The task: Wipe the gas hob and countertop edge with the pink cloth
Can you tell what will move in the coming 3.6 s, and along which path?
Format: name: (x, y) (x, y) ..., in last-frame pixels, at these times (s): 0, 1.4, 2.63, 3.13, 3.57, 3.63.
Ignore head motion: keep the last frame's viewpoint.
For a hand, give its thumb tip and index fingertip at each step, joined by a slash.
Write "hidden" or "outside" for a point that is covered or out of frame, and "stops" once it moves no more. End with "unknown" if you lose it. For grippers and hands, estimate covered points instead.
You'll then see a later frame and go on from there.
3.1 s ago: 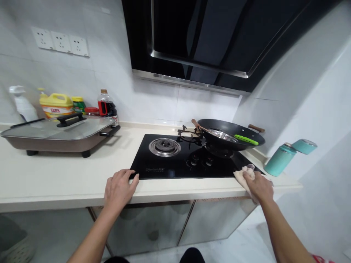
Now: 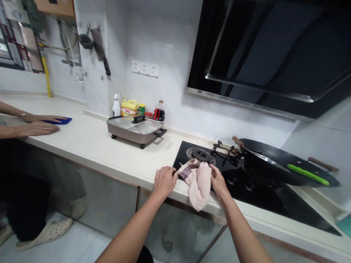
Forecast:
pink cloth with purple trim: (197, 181) (184, 171) (215, 203) (215, 204) (152, 182) (144, 180)
left hand: (175, 173)/(176, 172) (204, 172)/(196, 162) (236, 226)/(226, 203) (226, 225)/(223, 203) (162, 194)/(160, 176) (156, 187)/(155, 172)
right hand: (209, 170)/(206, 166) (247, 197)/(245, 195) stops

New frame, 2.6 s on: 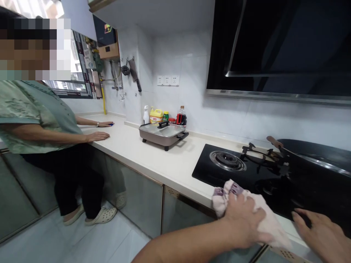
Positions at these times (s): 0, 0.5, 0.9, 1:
pink cloth with purple trim: (247, 212) (245, 211) (176, 179) (169, 177)
left hand: (277, 244)/(262, 213) (261, 239)/(257, 213) (185, 192)/(183, 175) (179, 185)/(178, 171)

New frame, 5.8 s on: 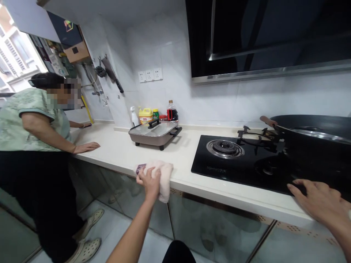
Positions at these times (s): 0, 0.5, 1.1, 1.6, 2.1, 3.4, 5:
pink cloth with purple trim: (158, 178) (147, 174) (188, 188) (181, 186) (194, 193) (269, 198) (260, 200)
left hand: (158, 171)/(155, 170) (148, 168)/(138, 165) (185, 180)/(174, 179) (178, 177)/(167, 177) (193, 188)/(189, 180) (283, 223)/(279, 193) (280, 225)/(264, 196)
right hand: (291, 181)/(295, 183) (289, 181)/(294, 182) (289, 183)/(295, 184) (289, 182)/(294, 183) (289, 182)/(293, 183) (290, 183)/(295, 183) (301, 183)/(294, 180)

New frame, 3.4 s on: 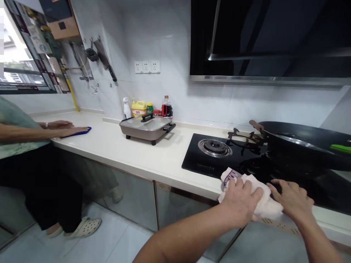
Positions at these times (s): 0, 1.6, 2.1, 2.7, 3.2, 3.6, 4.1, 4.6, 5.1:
pink cloth with purple trim: (250, 195) (242, 197) (229, 196) (202, 188) (286, 214) (280, 209) (222, 186) (310, 208) (279, 200)
left hand: (260, 217)/(259, 191) (257, 218)/(246, 193) (221, 182)/(221, 170) (200, 166)/(201, 164) (204, 174)/(204, 169) (205, 175)/(204, 169) (201, 169)/(202, 168) (202, 172)/(203, 168) (204, 172)/(203, 169)
right hand: (268, 183)/(272, 183) (278, 182)/(272, 180) (236, 200)/(238, 186) (197, 195)/(197, 179) (289, 225)/(288, 205) (273, 199)/(276, 187) (218, 172)/(219, 164) (302, 190)/(312, 187) (265, 184)/(274, 176)

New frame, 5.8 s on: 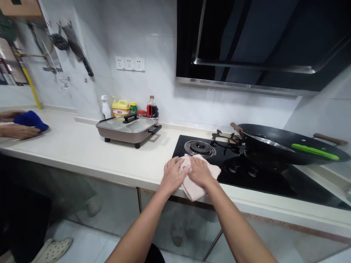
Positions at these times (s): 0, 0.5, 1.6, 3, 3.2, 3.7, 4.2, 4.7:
pink cloth with purple trim: (196, 176) (217, 178) hidden (185, 179) (189, 181) (197, 184) (244, 196) (226, 195)
left hand: (188, 167)/(185, 160) (188, 169)/(186, 166) (189, 172)/(186, 169) (184, 168)/(184, 159) (190, 175)/(190, 162) (209, 189)/(199, 170) (263, 219)/(253, 188) (228, 213)/(230, 192)
right hand: (186, 167)/(188, 157) (209, 168)/(211, 161) unknown

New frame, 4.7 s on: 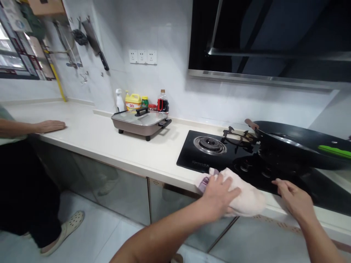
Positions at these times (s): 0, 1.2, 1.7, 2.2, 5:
pink cloth with purple trim: (235, 193) (245, 203) (177, 181) (165, 180) (184, 155)
left hand: (235, 210)/(238, 190) (248, 212)/(250, 198) (176, 190)/(180, 175) (171, 189)/(171, 171) (200, 151)/(194, 146)
right hand: (276, 181)/(272, 184) (271, 182)/(269, 185) (264, 184)/(261, 181) (264, 183)/(261, 181) (264, 187)/(263, 186)

